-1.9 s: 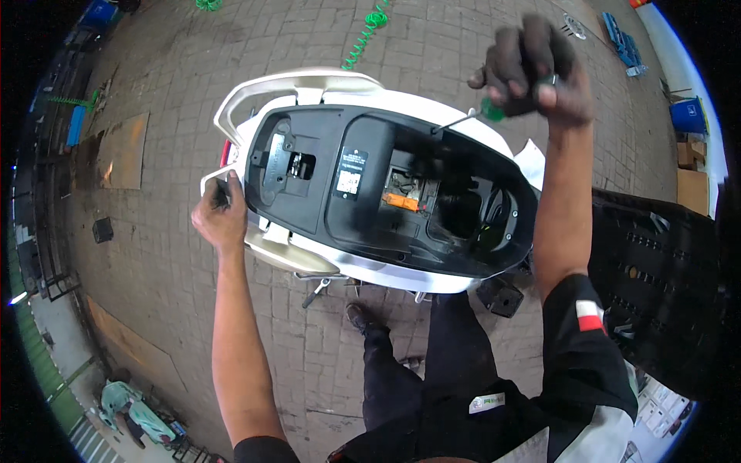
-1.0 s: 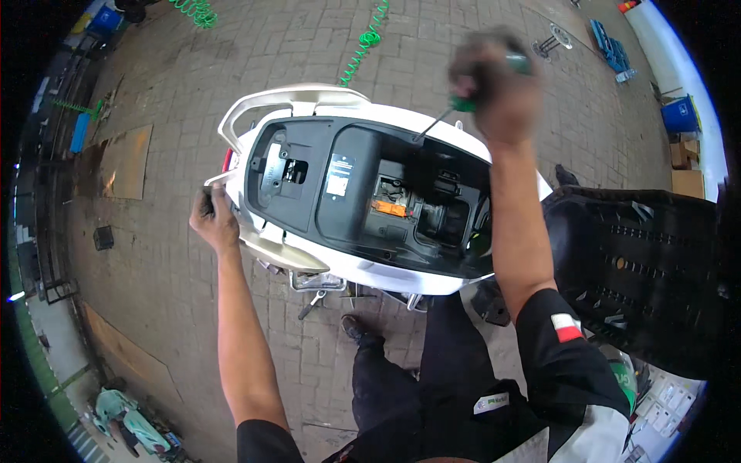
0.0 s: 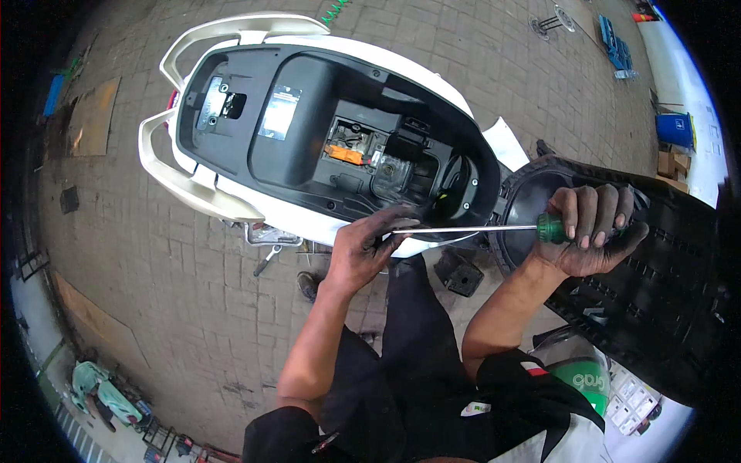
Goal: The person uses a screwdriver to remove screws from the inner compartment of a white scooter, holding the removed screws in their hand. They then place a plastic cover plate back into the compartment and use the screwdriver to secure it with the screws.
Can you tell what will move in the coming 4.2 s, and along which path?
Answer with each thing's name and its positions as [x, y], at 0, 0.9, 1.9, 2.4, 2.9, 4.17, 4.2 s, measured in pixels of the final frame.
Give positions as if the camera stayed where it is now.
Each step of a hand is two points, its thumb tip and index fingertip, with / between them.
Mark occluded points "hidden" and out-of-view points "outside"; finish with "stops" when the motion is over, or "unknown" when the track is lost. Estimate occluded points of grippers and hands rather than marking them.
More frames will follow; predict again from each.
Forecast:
green-handled screwdriver: [546, 227] [528, 221] [528, 196] [508, 213] [437, 152] [390, 158] [387, 158]
left hand: [403, 235]/[402, 207] [415, 255]/[418, 241] [417, 253]/[421, 240] [421, 255]/[428, 243] [374, 134]/[369, 124] [348, 138]/[340, 126] [348, 139]/[341, 127]
right hand: [649, 229]/[623, 226] [630, 207]/[597, 206] [611, 157]/[584, 165] [610, 221]/[578, 216] [451, 172]/[463, 158] [380, 196]/[394, 177] [377, 199]/[390, 180]

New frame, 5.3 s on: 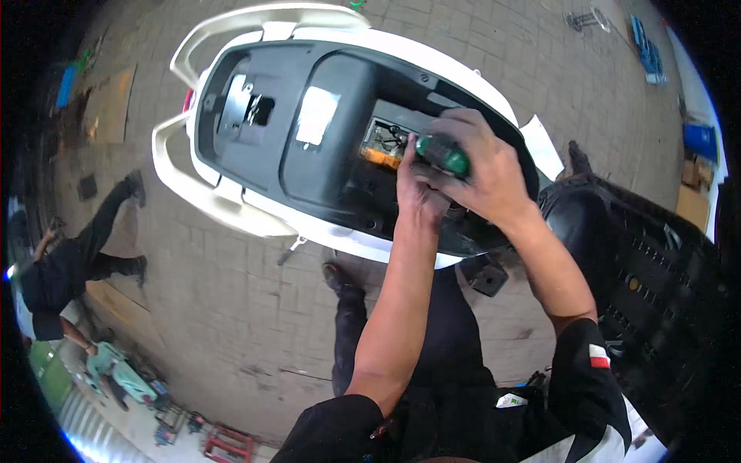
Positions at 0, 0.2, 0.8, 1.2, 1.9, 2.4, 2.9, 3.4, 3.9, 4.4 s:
green-handled screwdriver: [431, 148] [421, 144] [434, 123] [421, 126] [435, 125] [430, 129] [446, 120] [424, 116] [574, 178] [557, 179]
left hand: [406, 136]/[430, 129] [408, 125]/[423, 137] [414, 117]/[430, 122] [410, 116]/[425, 119] [413, 115]/[426, 119] [410, 115]/[421, 116] [412, 112]/[428, 109] [419, 146]/[419, 137] [392, 160]/[399, 145] [388, 159]/[397, 139]
right hand: [428, 173]/[439, 125] [464, 176]/[456, 138] [465, 125]/[474, 96] [447, 138]/[447, 97] [451, 129]/[462, 102] [446, 145]/[446, 110] [466, 136]/[476, 112] [422, 111]/[446, 95] [600, 192]/[598, 169] [586, 198]/[583, 165]

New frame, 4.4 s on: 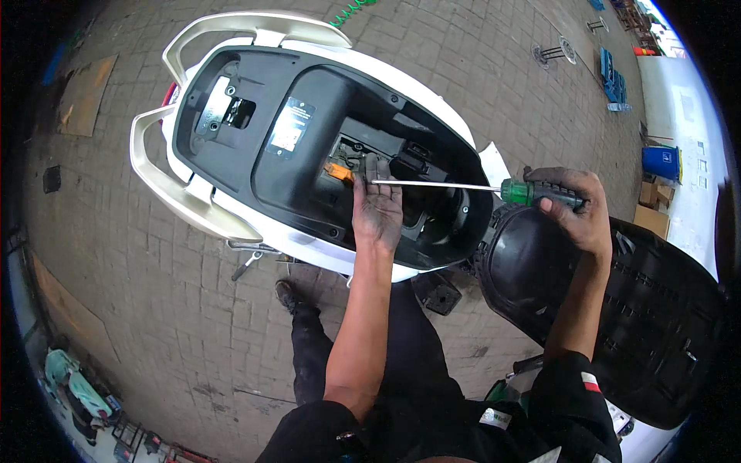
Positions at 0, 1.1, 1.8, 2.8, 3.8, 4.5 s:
green-handled screwdriver: [512, 191] [475, 201] [422, 218] [388, 211] [372, 189] [364, 194]
left hand: [353, 173]/[362, 155] [366, 187]/[374, 177] [353, 191]/[365, 177] [352, 194]/[363, 185] [363, 193]/[375, 178] [365, 183]/[376, 175]
right hand: [539, 206]/[536, 178] [512, 225]/[493, 197] [444, 244]/[437, 211] [401, 235]/[404, 204] [408, 206]/[418, 176] [381, 211]/[400, 185]

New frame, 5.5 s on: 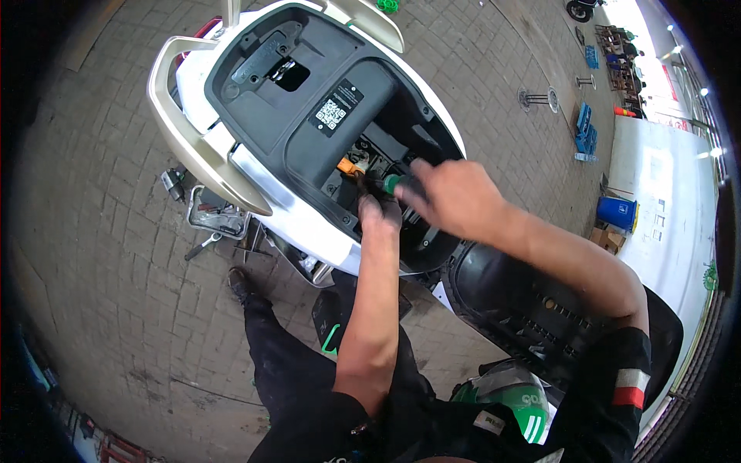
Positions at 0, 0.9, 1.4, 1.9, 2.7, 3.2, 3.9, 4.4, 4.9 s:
green-handled screwdriver: [391, 184] [396, 178] [395, 177] [427, 303] [379, 333] [370, 329] [364, 330] [371, 329] [365, 331]
left hand: [360, 172]/[371, 163] [361, 176]/[372, 163] [363, 171]/[379, 158] [428, 279]/[434, 301] [383, 336]/[382, 343] [374, 330]/[372, 340] [366, 331]/[364, 344] stops
right hand: [416, 200]/[426, 179] [416, 191]/[428, 167] [407, 197]/[411, 163] [394, 180]/[393, 161] [366, 168]/[378, 165] [365, 158]/[373, 155] [374, 166]/[381, 158] [370, 165]/[372, 156] [371, 163]/[370, 155]

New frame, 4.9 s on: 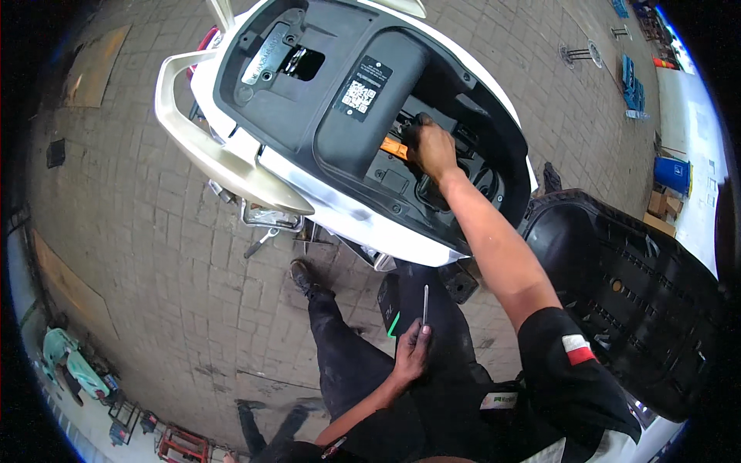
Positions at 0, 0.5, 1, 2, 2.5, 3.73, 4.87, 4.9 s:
green-handled screwdriver: [424, 322] [422, 319] [413, 319] [417, 317] [311, 378] [320, 371] [280, 340] [281, 341]
left hand: [425, 325]/[427, 335] [426, 321]/[431, 331] [416, 324]/[421, 330] [423, 319]/[425, 326] [275, 364]/[293, 360] [282, 365]/[293, 365] [253, 356]/[265, 359] [253, 359]/[266, 361]
right hand: [412, 141]/[409, 133] [413, 142]/[414, 140] [413, 165]/[412, 148] [399, 159]/[398, 158] [446, 238]/[455, 226] [404, 255]/[450, 234] [374, 278]/[380, 272] [365, 278]/[370, 271]

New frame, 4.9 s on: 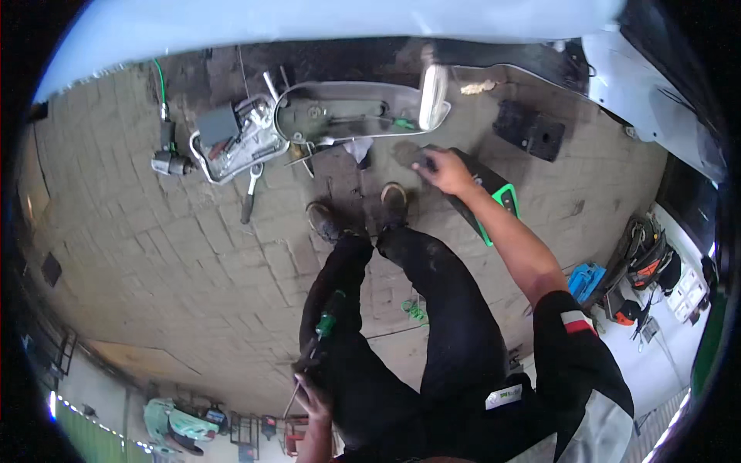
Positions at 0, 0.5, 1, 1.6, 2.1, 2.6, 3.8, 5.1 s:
green-handled screwdriver: [323, 329] [332, 360] [312, 340] [226, 280] [291, 208] [286, 200] hidden hidden
dark gray plastic cover plate: [217, 124] [217, 124] [217, 124] [217, 124] [225, 116] [355, 88] [405, 220] hidden
left hand: [295, 371]/[318, 362] [314, 398]/[325, 394] [261, 374]/[275, 369] [215, 322]/[222, 312] [266, 217]/[281, 210] [226, 149]/[218, 148] [215, 160]/[207, 158] unknown
right hand: [416, 168]/[420, 156] [360, 198]/[354, 189] [367, 172]/[359, 161] [247, 127]/[218, 96] [244, 134]/[225, 89] [360, 112]/[371, 68] [408, 212]/[410, 180] unknown

